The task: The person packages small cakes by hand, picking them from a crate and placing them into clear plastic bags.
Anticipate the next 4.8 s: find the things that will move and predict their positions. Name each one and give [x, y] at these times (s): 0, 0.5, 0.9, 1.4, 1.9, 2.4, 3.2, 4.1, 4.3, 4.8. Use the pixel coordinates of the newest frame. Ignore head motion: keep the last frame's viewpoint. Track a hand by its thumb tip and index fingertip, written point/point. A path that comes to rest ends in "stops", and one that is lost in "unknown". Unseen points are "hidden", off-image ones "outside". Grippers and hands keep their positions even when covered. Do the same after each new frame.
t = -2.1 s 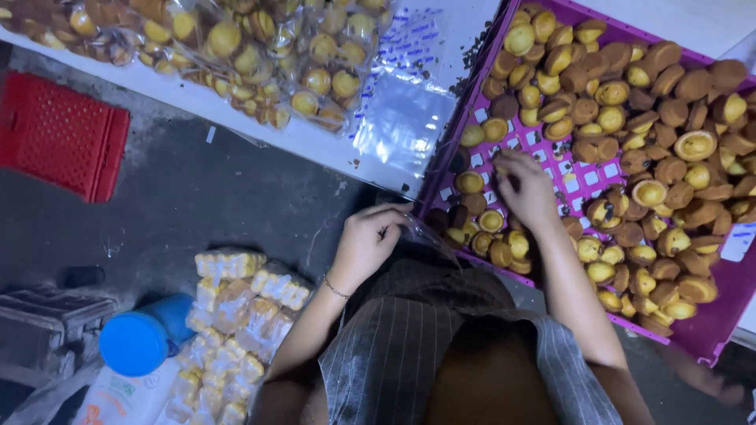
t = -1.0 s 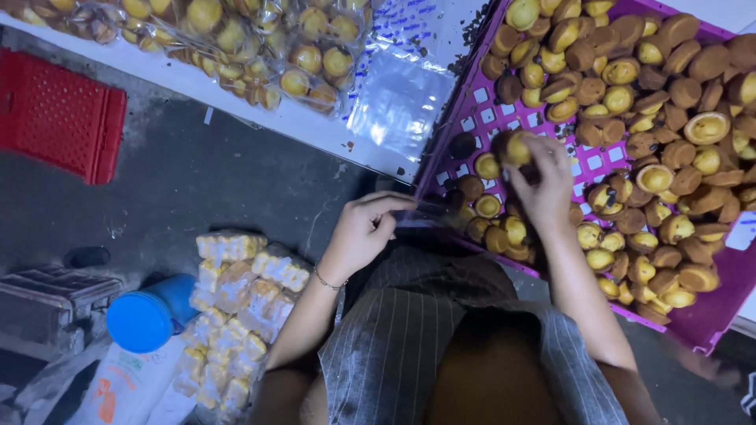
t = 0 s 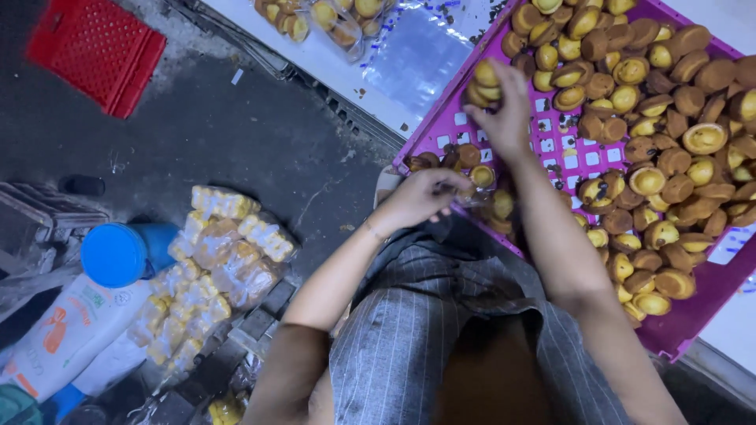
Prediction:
clear plastic bag: [482, 201] [490, 172] [422, 219] [425, 221] [448, 202] [423, 130] hidden hidden hidden hidden
clear plastic bag: hidden hidden hidden hidden hidden hidden hidden [399, 29] [422, 65] [546, 189]
stack of small round cakes: [484, 85] [478, 148] [415, 220] [425, 212] [438, 201] [412, 131] hidden hidden hidden hidden
small round yellow cake: hidden hidden hidden hidden [463, 93] [360, 21] hidden [446, 23] [554, 111] hidden
left hand: [452, 198]/[470, 185] [525, 234]/[537, 211] [400, 246]/[418, 200] [408, 238]/[429, 193] [418, 210]/[441, 163] [400, 126]/[430, 114] outside [412, 93]/[414, 85] [414, 96]/[416, 101] [522, 173]/[541, 165]
right hand: [465, 109]/[488, 63] [456, 204]/[446, 187] [425, 213]/[423, 198] [431, 231]/[419, 225] [516, 141]/[522, 130] [436, 154]/[442, 119] [546, 226]/[552, 220] [420, 49]/[440, 20] [528, 135]/[561, 99] [567, 181]/[570, 188]

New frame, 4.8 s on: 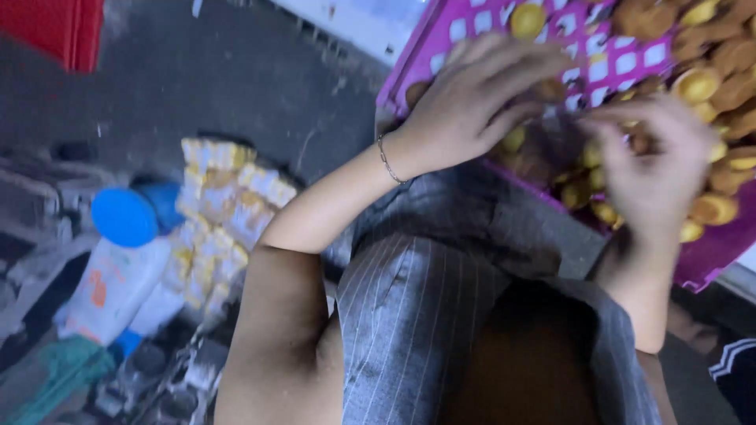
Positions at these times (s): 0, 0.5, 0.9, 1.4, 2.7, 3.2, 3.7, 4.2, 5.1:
clear plastic bag: [558, 136] [521, 152] [489, 189] [416, 152] [405, 121] [505, 87] [599, 55] [476, 31] [505, 11]
stack of small round cakes: hidden hidden hidden hidden [416, 102] [500, 71] [619, 30] [469, 33] [497, 36]
left hand: [528, 113]/[552, 100] [469, 182]/[480, 154] [485, 181]/[487, 173] [393, 148]/[397, 146] [382, 133]/[405, 115] [506, 112]/[530, 78] [573, 136]/[571, 130] [470, 28]/[485, 3] [472, 19]/outside
right hand: [584, 114]/[589, 123] [584, 117]/[584, 122] [508, 172]/[506, 184] [493, 159]/[484, 152] [420, 123]/[408, 102] [494, 104]/[496, 76] [596, 48]/[655, 21] [487, 52]/[488, 47] [568, 7]/outside

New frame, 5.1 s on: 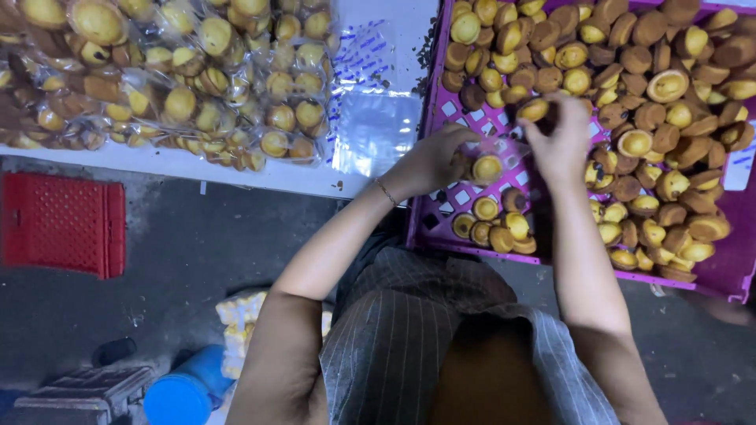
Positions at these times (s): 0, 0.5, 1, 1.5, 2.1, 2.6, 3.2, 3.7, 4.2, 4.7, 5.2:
clear plastic bag: [487, 163] [475, 136] hidden hidden hidden hidden hidden hidden hidden hidden hidden
stack of small round cakes: [482, 168] [471, 142] hidden hidden hidden hidden hidden hidden hidden hidden hidden
left hand: [459, 163]/[480, 141] [472, 136]/[487, 128] unknown
right hand: [520, 125]/[542, 100] [482, 153]/[491, 153] [583, 206]/[588, 196] [582, 224]/[585, 210] [538, 287]/[531, 255] [427, 267]/[419, 228] [465, 265]/[455, 241] [451, 219]/[451, 212] [492, 243]/[471, 246] [513, 329]/[498, 315] [463, 364]/[462, 355]

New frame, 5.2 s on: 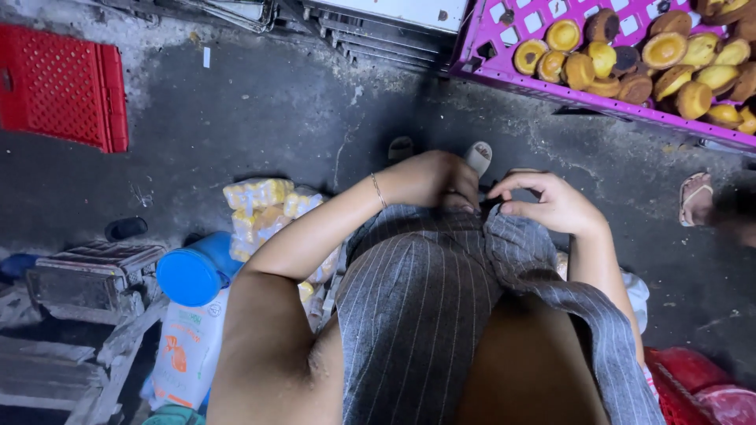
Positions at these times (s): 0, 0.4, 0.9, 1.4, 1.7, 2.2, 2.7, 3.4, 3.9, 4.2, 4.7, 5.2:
clear plastic bag: hidden hidden hidden hidden hidden hidden hidden hidden hidden hidden outside [507, 9]
left hand: [477, 215]/[479, 212] [435, 226]/[442, 223] [418, 218]/[420, 208] [417, 225]/[421, 214] [429, 228]/[434, 218] [498, 210]/[492, 201] [564, 200]/[562, 191] [604, 202]/[591, 198] [555, 167]/[545, 160] [530, 140]/[523, 132] [433, 10]/[424, 7] outside
right hand: [498, 211]/[498, 202] [467, 228]/[469, 217] [432, 207]/[434, 201] [432, 216]/[439, 209] [438, 215]/[444, 210] [498, 204]/[495, 193] [574, 194]/[573, 190] [628, 205]/[615, 191] [611, 184]/[609, 177] [588, 172]/[588, 164] [535, 158]/[528, 152] [507, 27]/outside

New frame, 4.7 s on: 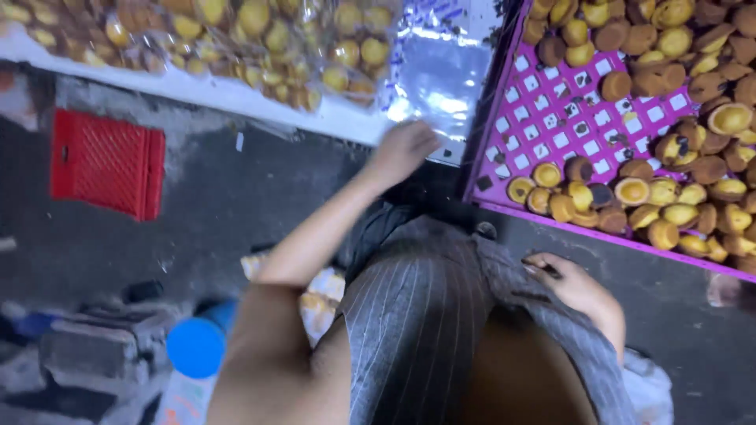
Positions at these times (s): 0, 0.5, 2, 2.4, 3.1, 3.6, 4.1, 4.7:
clear plastic bag: [435, 94] [500, 165] [555, 199] [526, 198] [556, 166] [581, 105] [552, 110] [540, 106]
stack of small round cakes: hidden hidden [604, 88] [624, 20] outside [592, 86] [525, 111] [519, 107]
left hand: [441, 151]/[434, 147] [487, 135]/[488, 134] [501, 188]/[523, 177] [476, 179]/[505, 168] [518, 155]/[548, 139] [574, 121]/[584, 100] [572, 130]/[592, 99] [563, 142]/[590, 90]
right hand: [533, 270]/[527, 262] [500, 186]/[524, 162] [605, 108]/[606, 76] [599, 31]/[636, 6] outside [589, 104]/[617, 56] [544, 134]/[531, 110] [563, 124]/[561, 115]

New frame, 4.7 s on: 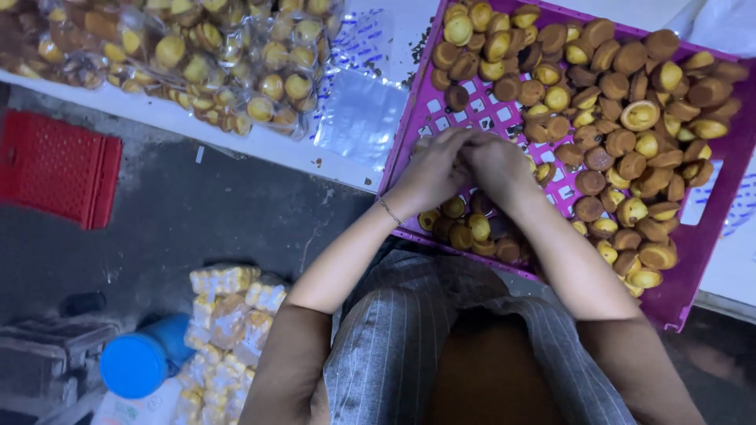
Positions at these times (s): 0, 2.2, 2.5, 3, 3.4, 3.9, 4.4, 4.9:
clear plastic bag: hidden [351, 122] [355, 123] [498, 243] [445, 235] [431, 220] [418, 215] [415, 220]
stack of small round cakes: hidden hidden hidden hidden hidden [505, 96] [477, 106] [504, 101]
right hand: [464, 163]/[463, 155] [526, 224]/[524, 212] [532, 220]/[526, 209] [506, 232]/[501, 223] [500, 206]/[503, 202] [496, 108]/[503, 86] [465, 111]/[480, 92] [491, 109]/[516, 86]

